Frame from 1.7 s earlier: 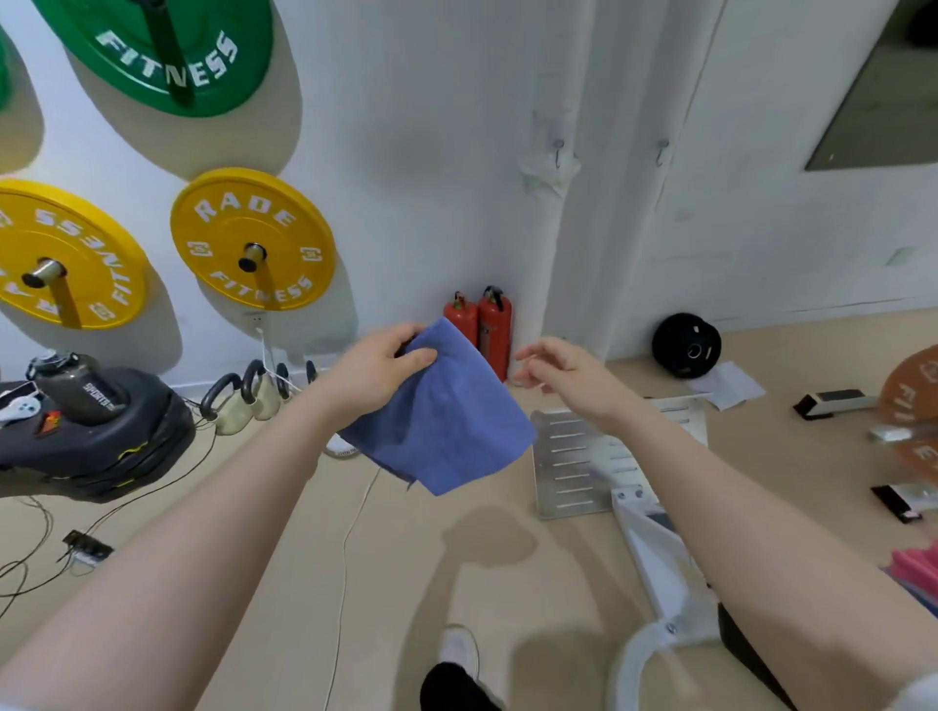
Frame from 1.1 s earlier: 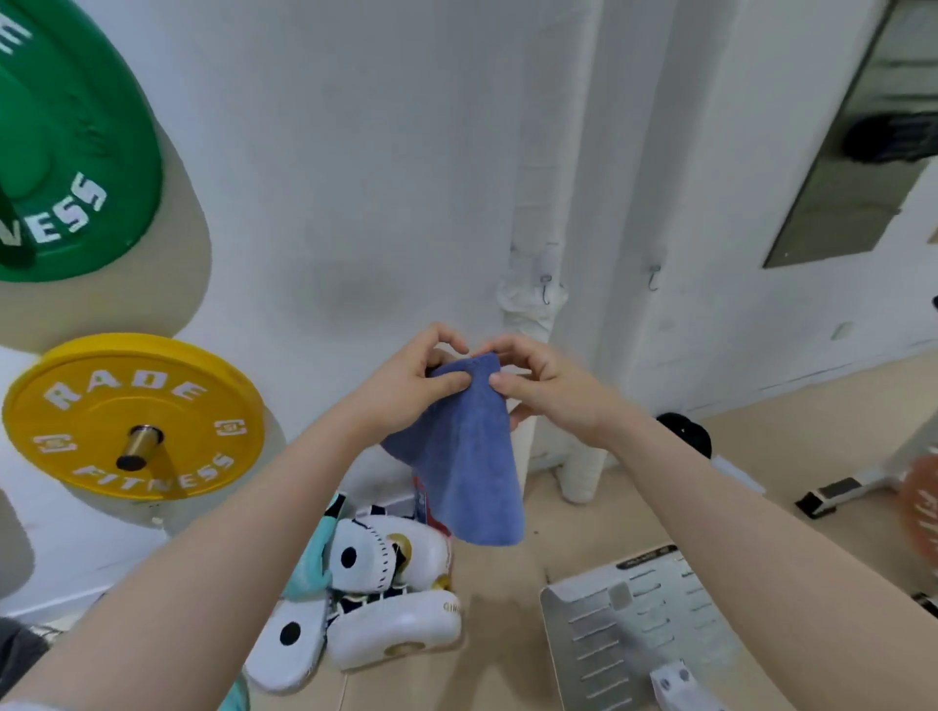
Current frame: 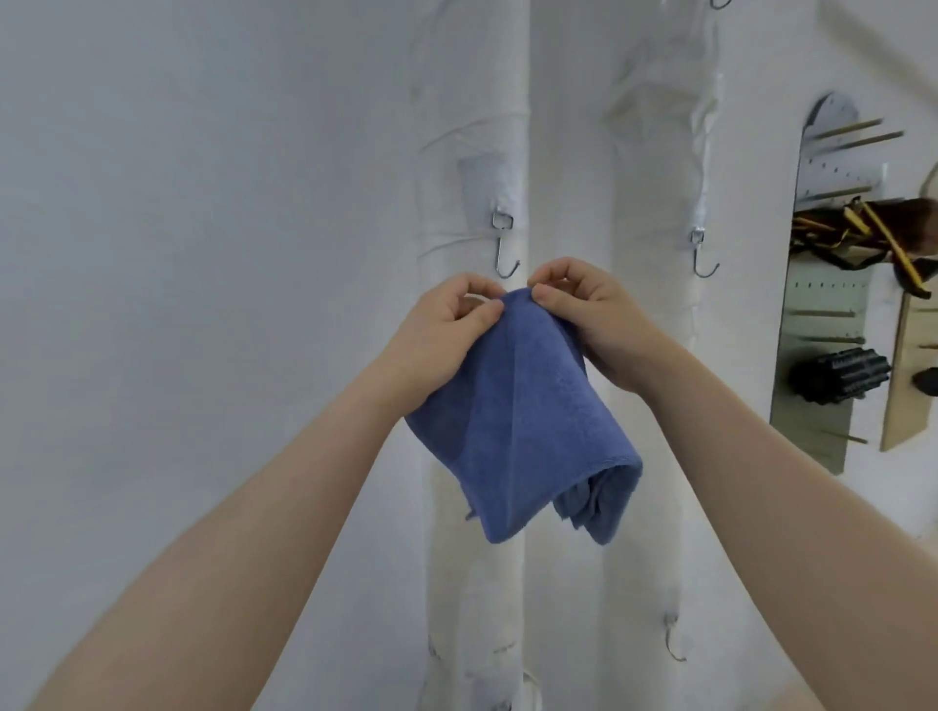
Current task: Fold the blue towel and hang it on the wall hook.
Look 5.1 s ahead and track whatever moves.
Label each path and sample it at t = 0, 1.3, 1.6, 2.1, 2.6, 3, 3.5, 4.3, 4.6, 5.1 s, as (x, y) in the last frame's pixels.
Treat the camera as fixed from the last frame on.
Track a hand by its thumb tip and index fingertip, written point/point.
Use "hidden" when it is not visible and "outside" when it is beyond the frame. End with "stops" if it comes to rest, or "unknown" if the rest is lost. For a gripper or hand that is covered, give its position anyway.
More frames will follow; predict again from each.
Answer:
blue towel: (520, 415) (518, 362) (518, 362) (518, 362) hidden hidden hidden hidden hidden hidden
left hand: (499, 300)/(511, 300) (493, 366)/(480, 301) (478, 603)/(468, 465) outside unknown
right hand: (526, 294)/(527, 291) (637, 316)/(609, 312) (622, 494)/(596, 462) unknown

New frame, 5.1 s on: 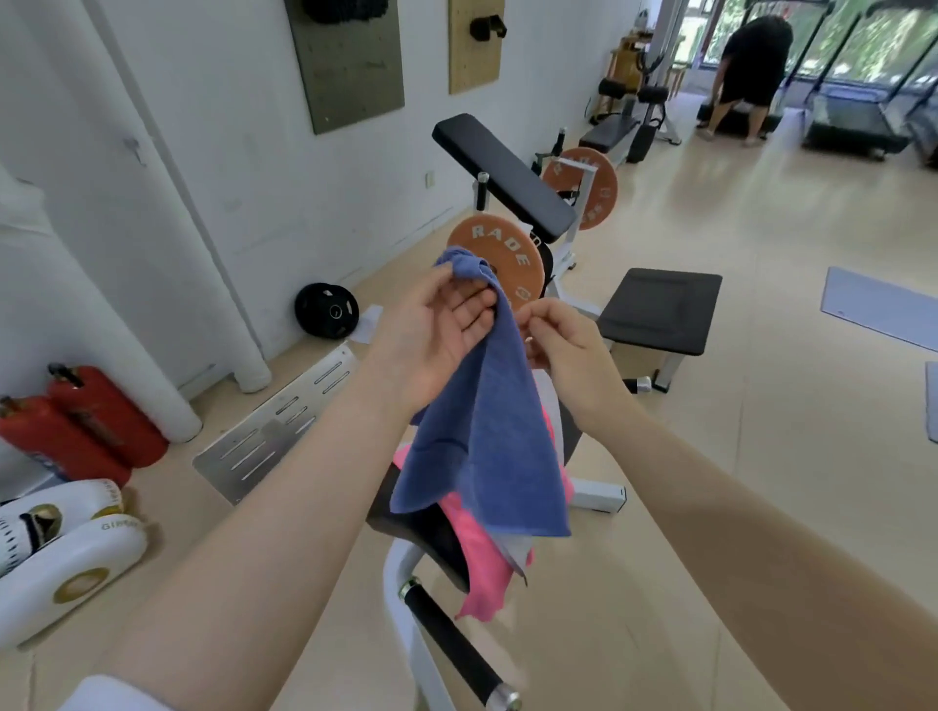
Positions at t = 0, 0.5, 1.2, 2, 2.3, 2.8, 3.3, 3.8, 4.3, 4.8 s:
blue towel: (484, 418) (490, 367) (619, 448) (562, 448) (505, 454) (512, 492) (467, 490) (464, 480) (504, 484) (503, 502)
left hand: (462, 269)/(482, 270) (479, 218)/(514, 207) (695, 335)/(711, 335) (606, 445)/(570, 456) (511, 352)/(480, 385) (499, 370)/(496, 365) (560, 359)/(546, 358) (545, 370)/(549, 379) (507, 402)/(494, 407) (431, 492)/(427, 493)
right hand: (532, 320)/(510, 325) (535, 331)/(520, 328) (708, 337)/(691, 329) (658, 344)/(641, 347) (577, 331)/(579, 340) (536, 337)/(525, 342) (566, 324)/(564, 328) (559, 329)/(564, 331) (478, 398)/(481, 393) (444, 457)/(449, 455)

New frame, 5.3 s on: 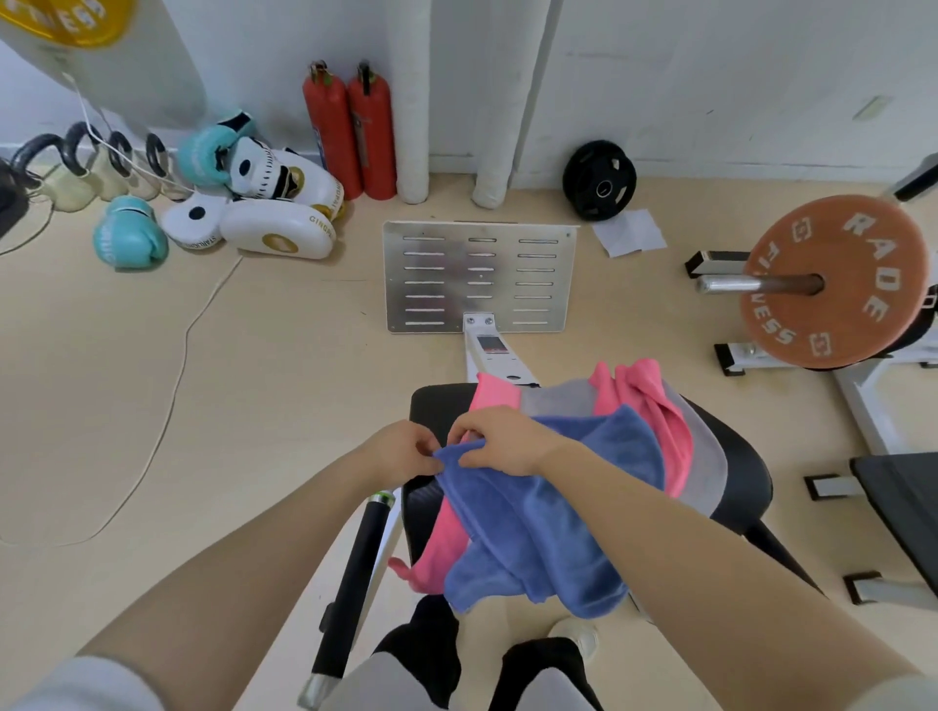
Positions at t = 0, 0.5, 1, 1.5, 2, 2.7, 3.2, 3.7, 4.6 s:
blue towel: (536, 520) (540, 515) (536, 516) (538, 516) (591, 518) outside (632, 558) (598, 514) (614, 535)
left hand: (437, 462)/(436, 464) (447, 438)/(454, 441) (446, 424)/(455, 427) (466, 425)/(471, 417) (572, 394)/(595, 395) (623, 626)/(648, 631) (502, 458)/(527, 459) (476, 413)/(487, 414) (496, 586)/(508, 580)
right hand: (464, 457)/(452, 448) (464, 447)/(462, 450) (453, 430)/(465, 430) (464, 417)/(502, 444) (645, 510)/(663, 486) (923, 592)/(891, 595) (799, 467)/(764, 466) (717, 433)/(702, 420) (703, 541)/(711, 517)

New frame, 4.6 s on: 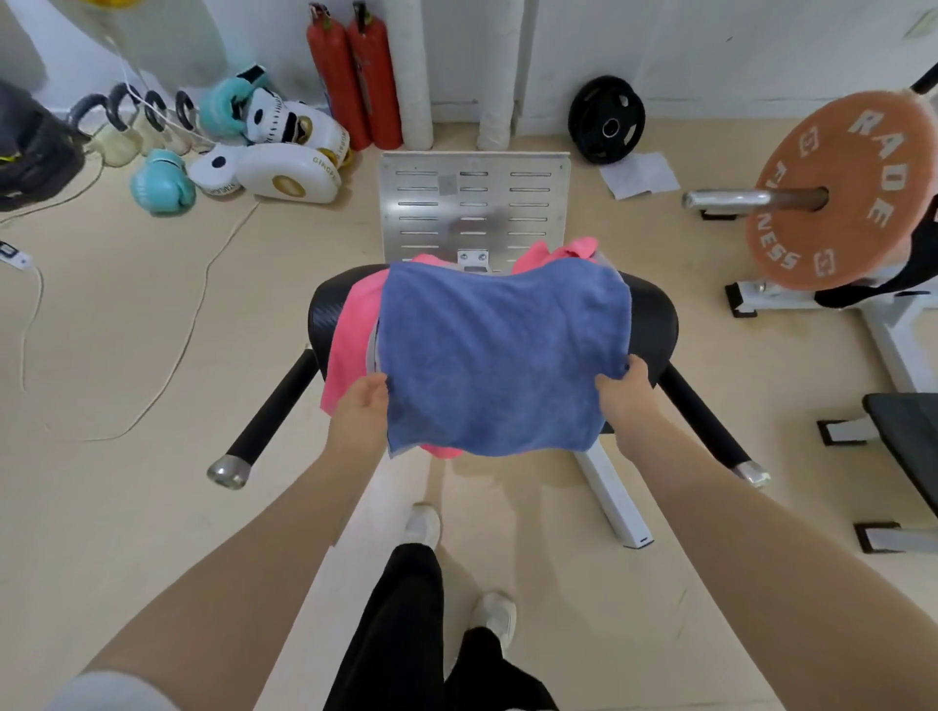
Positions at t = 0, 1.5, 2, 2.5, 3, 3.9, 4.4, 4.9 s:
blue towel: (503, 356) (502, 357) (503, 379) (509, 391) (514, 372) (480, 138) (485, 136) (461, 137)
left hand: (382, 387)/(398, 389) (426, 411)/(419, 432) (394, 413)/(394, 435) (376, 430)/(388, 441) (378, 387)/(396, 400) outside (467, 51)/(479, 18) (450, 45)/(464, 43)
right hand: (591, 366)/(612, 356) (584, 415)/(582, 406) (624, 409)/(622, 424) (622, 445)/(617, 438) (645, 403)/(665, 369) (590, 7)/outside (473, 53)/(467, 37) (481, 78)/(486, 37)

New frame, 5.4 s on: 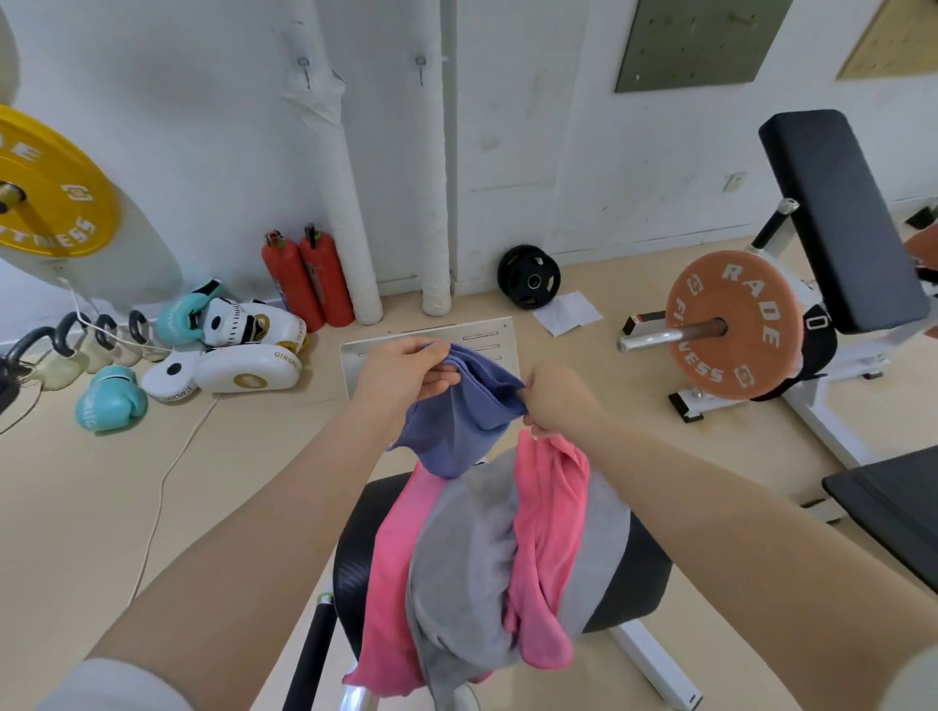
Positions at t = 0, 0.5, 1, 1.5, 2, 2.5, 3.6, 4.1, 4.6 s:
blue towel: (463, 408) (558, 439) (630, 519) (559, 615) (498, 518) (507, 540) (523, 580) (534, 581) (527, 573)
left hand: (444, 344)/(451, 346) (502, 408)/(506, 411) (570, 433)/(583, 457) (468, 493)/(480, 495) (425, 430)/(425, 425) (437, 487)/(440, 504) (492, 573)/(535, 568) (491, 593)/(527, 580) (480, 620)/(492, 613)
right hand: (526, 395)/(528, 402) (618, 376)/(598, 383) (717, 426)/(734, 433) (590, 456)/(558, 448) (531, 412)/(508, 392) (537, 468)/(550, 489) (552, 603)/(547, 561) (548, 630)/(542, 623) (580, 561)/(574, 568)

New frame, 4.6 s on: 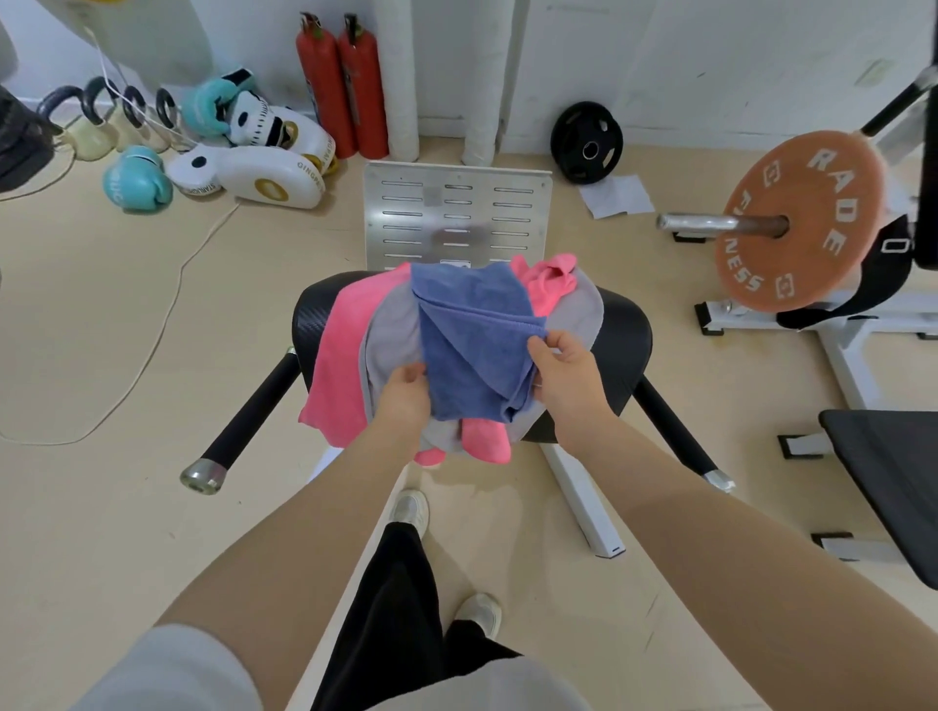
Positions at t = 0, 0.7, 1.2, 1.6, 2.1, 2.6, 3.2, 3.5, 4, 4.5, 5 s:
blue towel: (476, 342) (472, 333) (472, 343) (476, 346) (477, 347) (478, 360) (474, 358) (467, 316) (469, 274) (472, 267) (455, 281)
left hand: (422, 375)/(437, 377) (440, 390)/(427, 379) (441, 368)/(453, 384) (433, 364)/(445, 370) (419, 377)/(422, 396) (431, 407)/(437, 424) (419, 360)/(437, 343) (413, 339)/(442, 308) (419, 223)/(444, 242) (434, 268)/(444, 238) (429, 293)/(416, 255)
right hand: (531, 336)/(523, 343) (462, 398)/(453, 397) (530, 400)/(522, 374) (554, 400)/(540, 388) (559, 412)/(536, 383) (565, 448)/(528, 433) (559, 423)/(529, 362) (502, 368)/(489, 345) (501, 260)/(494, 269) (510, 265)/(517, 238) (484, 259)/(493, 268)

